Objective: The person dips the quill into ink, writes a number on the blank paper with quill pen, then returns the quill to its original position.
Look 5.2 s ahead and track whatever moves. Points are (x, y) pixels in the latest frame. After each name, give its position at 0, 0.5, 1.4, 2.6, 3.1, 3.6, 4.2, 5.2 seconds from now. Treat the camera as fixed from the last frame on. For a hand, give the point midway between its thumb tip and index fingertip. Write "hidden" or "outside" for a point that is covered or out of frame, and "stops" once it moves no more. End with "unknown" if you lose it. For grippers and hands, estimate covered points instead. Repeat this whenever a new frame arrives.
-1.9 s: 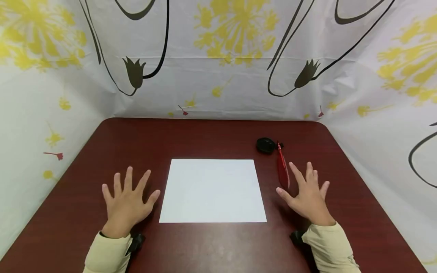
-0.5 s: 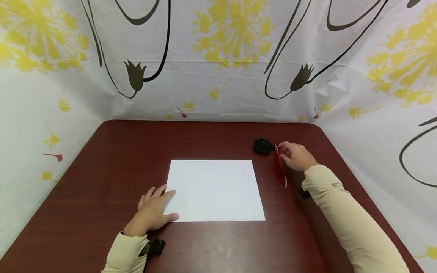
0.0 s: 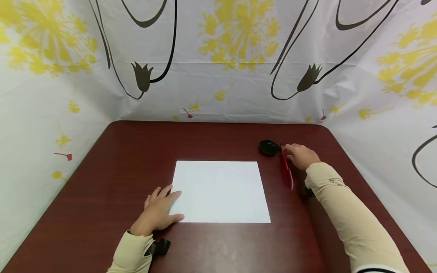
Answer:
red feather quill pen: (286, 166) (286, 167) (285, 170) (281, 165) (284, 157) (287, 151) (305, 149) (308, 143)
right hand: (289, 154) (287, 155) (289, 156) (289, 152) (288, 149) (287, 145) (292, 139) (290, 139)

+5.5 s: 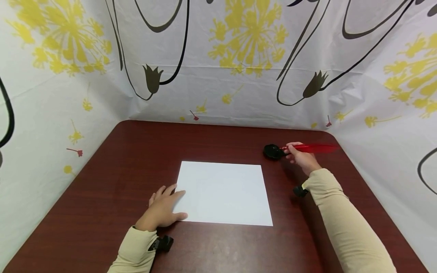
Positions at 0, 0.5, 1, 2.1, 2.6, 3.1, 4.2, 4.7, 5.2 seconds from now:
red feather quill pen: (309, 149) (304, 150) (300, 151) (301, 146) (294, 146) (285, 146) (266, 149) (257, 151) (250, 152)
white sheet of paper: (222, 193) (222, 193) (222, 193) (223, 192) (224, 187) (225, 183) stops
right hand: (291, 145) (288, 148) (286, 150) (283, 145) (277, 146) (268, 146) (251, 150) (243, 152) (237, 154)

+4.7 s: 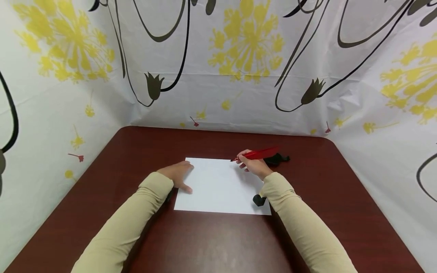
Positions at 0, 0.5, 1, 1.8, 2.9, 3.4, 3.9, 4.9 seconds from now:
red feather quill pen: (255, 155) (249, 156) (246, 155) (243, 156) (242, 157) (242, 158) (241, 159) (241, 162)
right hand: (242, 157) (236, 158) (234, 157) (233, 158) (232, 160) (231, 161) (231, 162) (229, 167)

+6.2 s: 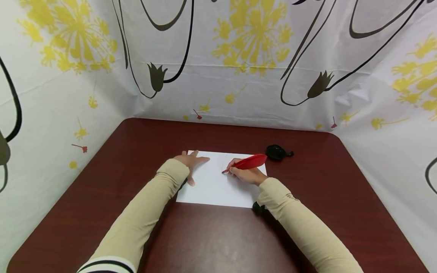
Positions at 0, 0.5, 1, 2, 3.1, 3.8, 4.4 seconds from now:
red feather quill pen: (246, 164) (246, 167) (247, 169) (249, 175) (256, 177) (257, 175) (258, 174)
right hand: (232, 170) (232, 173) (232, 177) (234, 187) (244, 196) (247, 193) (248, 192)

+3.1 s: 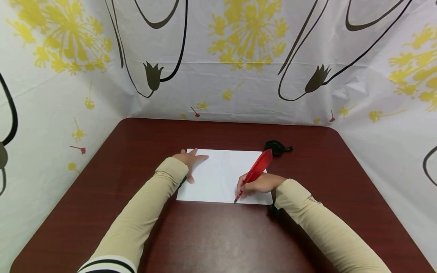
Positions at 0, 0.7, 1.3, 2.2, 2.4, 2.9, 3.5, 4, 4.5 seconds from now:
red feather quill pen: (255, 174) (256, 172) (257, 171) (260, 165) (260, 164) (261, 161) (261, 157) (258, 155) (254, 154)
right hand: (243, 192) (246, 190) (247, 189) (249, 182) (249, 180) (249, 176) (248, 168) (245, 164) (241, 163)

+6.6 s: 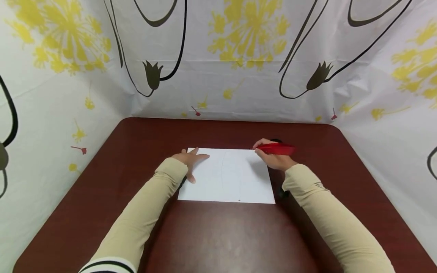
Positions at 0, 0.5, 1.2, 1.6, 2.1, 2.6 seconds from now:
red feather quill pen: (273, 149) (293, 146) (294, 166) stops
right hand: (258, 150) (286, 141) (295, 149) stops

